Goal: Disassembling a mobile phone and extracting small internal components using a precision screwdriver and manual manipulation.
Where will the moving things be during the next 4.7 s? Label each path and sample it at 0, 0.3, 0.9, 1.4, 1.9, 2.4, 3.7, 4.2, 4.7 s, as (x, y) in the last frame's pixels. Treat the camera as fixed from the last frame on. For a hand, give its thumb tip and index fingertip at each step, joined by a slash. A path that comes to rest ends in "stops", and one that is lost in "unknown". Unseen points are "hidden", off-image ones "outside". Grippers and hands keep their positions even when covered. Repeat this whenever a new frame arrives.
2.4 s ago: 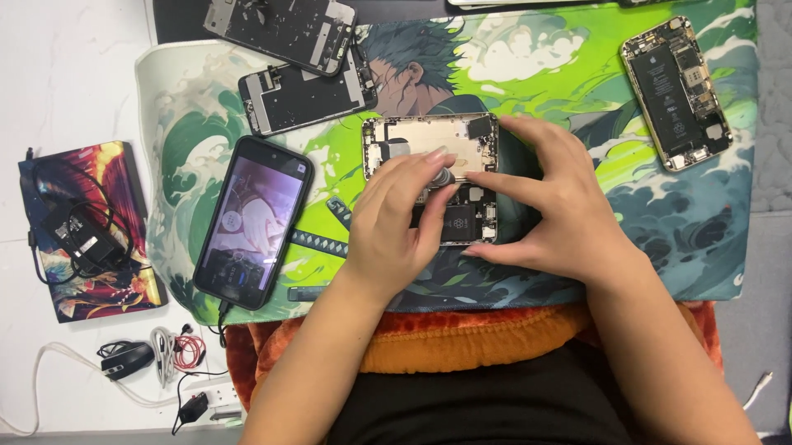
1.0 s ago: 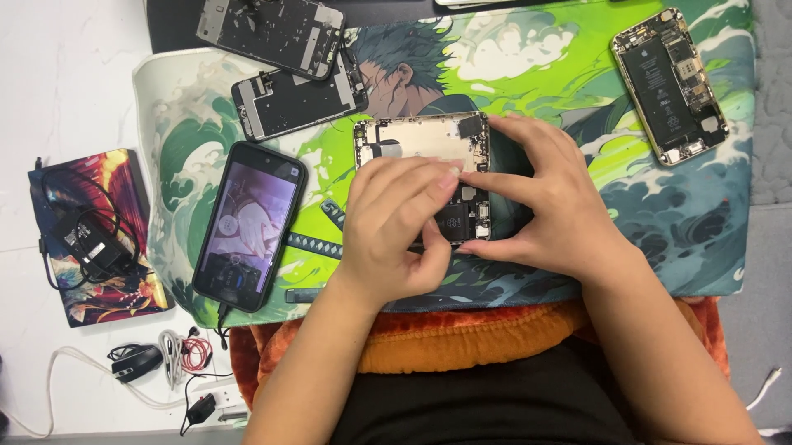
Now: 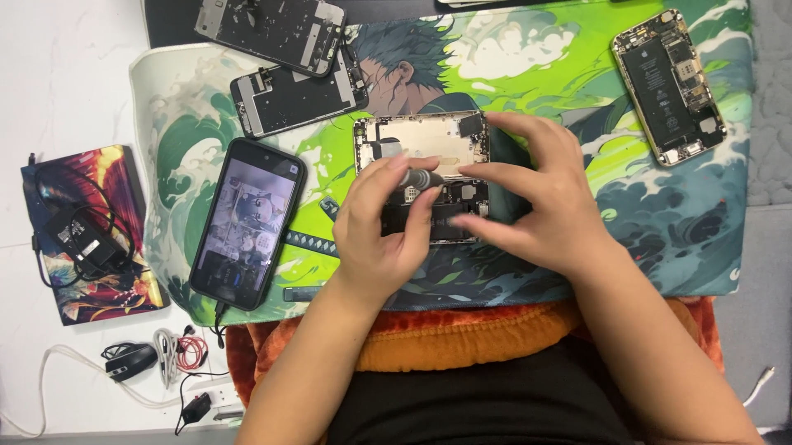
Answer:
gray precision screwdriver: (421, 180) (410, 181) (365, 173) (363, 171) (394, 173) (459, 206) (480, 218) (462, 208) (444, 198)
left hand: (432, 189)/(403, 163) (425, 189)/(387, 164) (386, 184)/(326, 158) (388, 180)/(327, 156) (415, 182)/(372, 154) (472, 213)/(460, 191) (457, 244)/(498, 219) (471, 214)/(477, 194) (453, 208)/(429, 179)
right hand: (456, 222)/(462, 170) (449, 195)/(452, 185) (439, 173)/(441, 165) (434, 172)/(436, 162) (531, 183)/(522, 181) (540, 205)/(533, 198) (479, 238)/(476, 178) (474, 241)/(476, 175) (475, 212)/(479, 203)

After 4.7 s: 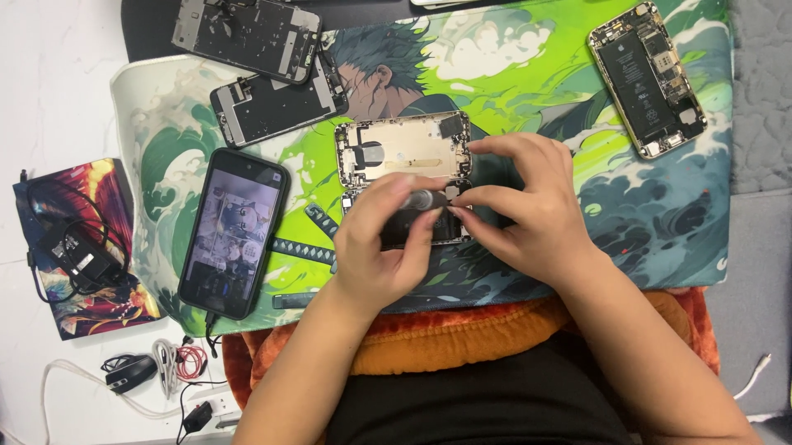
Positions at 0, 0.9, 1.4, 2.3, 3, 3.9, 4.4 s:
gray precision screwdriver: (424, 200) (341, 191) (449, 210) (464, 229) (461, 219) (357, 198) (347, 192)
left hand: (435, 209)/(406, 183) (367, 200)/(297, 184) (454, 221)/(453, 196) (443, 258)/(475, 219) (458, 240)/(477, 217) (373, 206)/(316, 194) (366, 201)/(305, 185)
right hand: (461, 211)/(464, 202) (430, 163)/(429, 160) (460, 244)/(457, 177) (464, 240)/(456, 176) (462, 242)/(458, 178) (438, 191)/(444, 185) (421, 169)/(426, 164)

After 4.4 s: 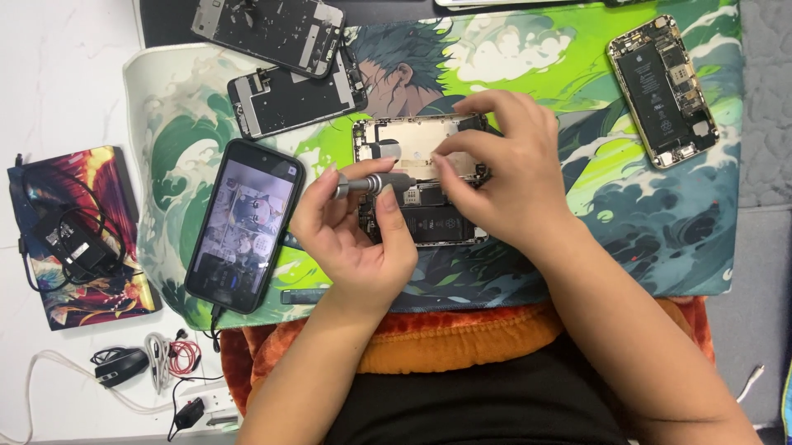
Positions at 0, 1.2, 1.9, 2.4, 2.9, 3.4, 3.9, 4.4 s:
gray precision screwdriver: (374, 183) (472, 213) (476, 225) (476, 226) (477, 245) (469, 312) (483, 287) hidden
left hand: (389, 194)/(335, 174) (478, 233)/(490, 210) (481, 238)/(496, 224) (481, 237)/(493, 224) (459, 276)/(499, 251) (487, 247)/(512, 228) (464, 293)/(471, 272) (474, 315)/(483, 288)
right hand: (441, 165)/(447, 160) (473, 243)/(474, 173) (475, 246)/(472, 174) (475, 246)/(473, 173) (472, 247)/(474, 173) (470, 236)/(468, 182) (521, 322)/(528, 328) (568, 347)/(597, 307)

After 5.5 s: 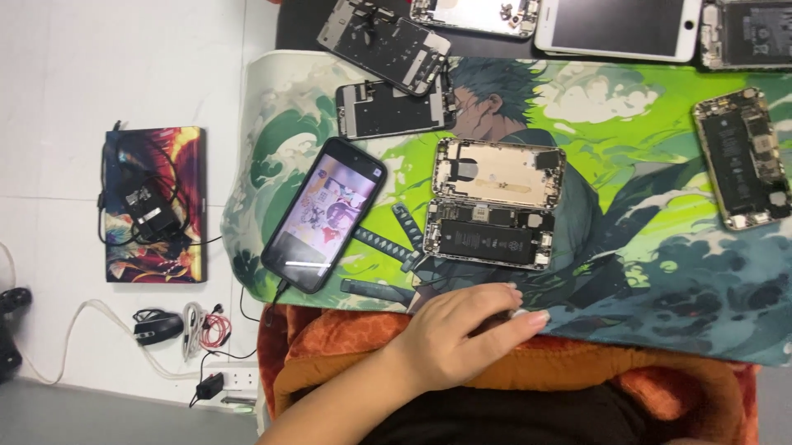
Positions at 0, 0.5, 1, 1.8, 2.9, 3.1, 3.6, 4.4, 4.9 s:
gray precision screwdriver: (505, 315) (513, 326) (509, 325) (533, 260) (541, 284) (534, 278) (535, 274) (541, 281) (529, 261)
left hand: (526, 332)/(537, 314) (533, 338)/(544, 324) (529, 341)/(543, 335) (531, 273)/(534, 257) (537, 298)/(568, 290) (532, 289)/(558, 279) (534, 288)/(560, 275) (545, 293)/(566, 285) (535, 278)/(553, 259)

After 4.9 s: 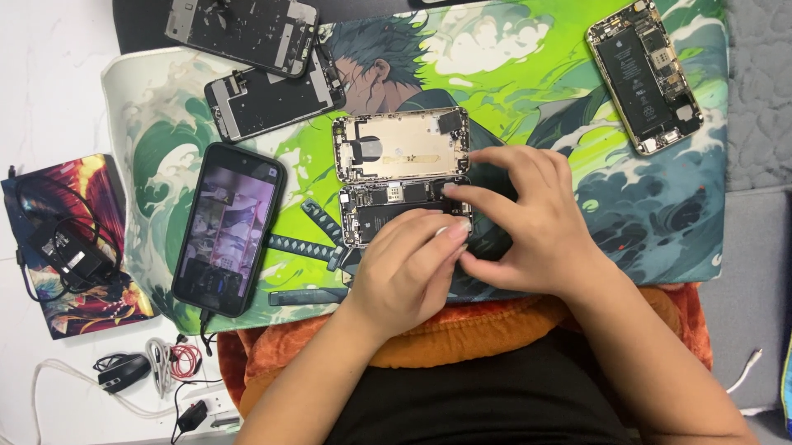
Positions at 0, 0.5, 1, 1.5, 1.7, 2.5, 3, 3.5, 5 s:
gray precision screwdriver: (445, 232) (450, 238) (457, 243) (434, 231) (406, 222) (349, 206) (351, 207) (351, 208) (451, 208)
left hand: (459, 247)/(460, 228) (460, 253)/(469, 238) (461, 256)/(479, 240) (444, 240)/(420, 218) (423, 232)/(377, 206) (380, 221)/(309, 186) (380, 223)/(311, 184) (377, 224)/(308, 186) (462, 222)/(448, 188)
right hand: (460, 247)/(452, 192) (457, 243)/(450, 176) (459, 243)/(451, 175) (462, 238)/(463, 225) (462, 226)/(459, 217) (426, 164)/(425, 153) (447, 180)/(446, 147) (420, 210)/(415, 156) (463, 239)/(462, 170)

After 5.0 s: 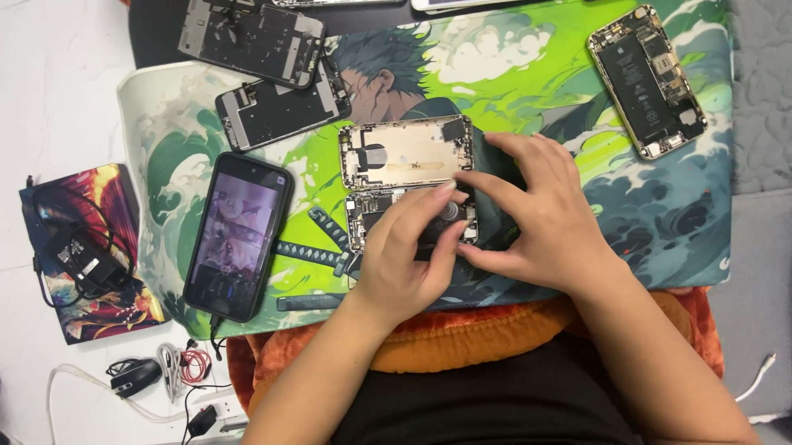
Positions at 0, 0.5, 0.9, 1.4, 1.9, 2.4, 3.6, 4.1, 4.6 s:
gray precision screwdriver: (450, 211) (464, 215) (470, 230) (476, 226) (445, 217) (457, 214) (449, 219) (457, 217) (448, 216)
left hand: (462, 225)/(447, 191) (465, 229)/(462, 207) (469, 253)/(489, 226) (462, 257)/(496, 228) (456, 226)/(438, 202) (465, 229)/(460, 193) (457, 231)/(444, 202) (454, 227)/(453, 206) (456, 225)/(446, 199)
right hand: (463, 242)/(462, 174) (464, 238)/(462, 171) (472, 238)/(462, 170) (473, 238)/(460, 172) (466, 239)/(467, 184) (468, 240)/(467, 177) (471, 236)/(475, 217) (472, 232)/(479, 223) (475, 227)/(481, 217)

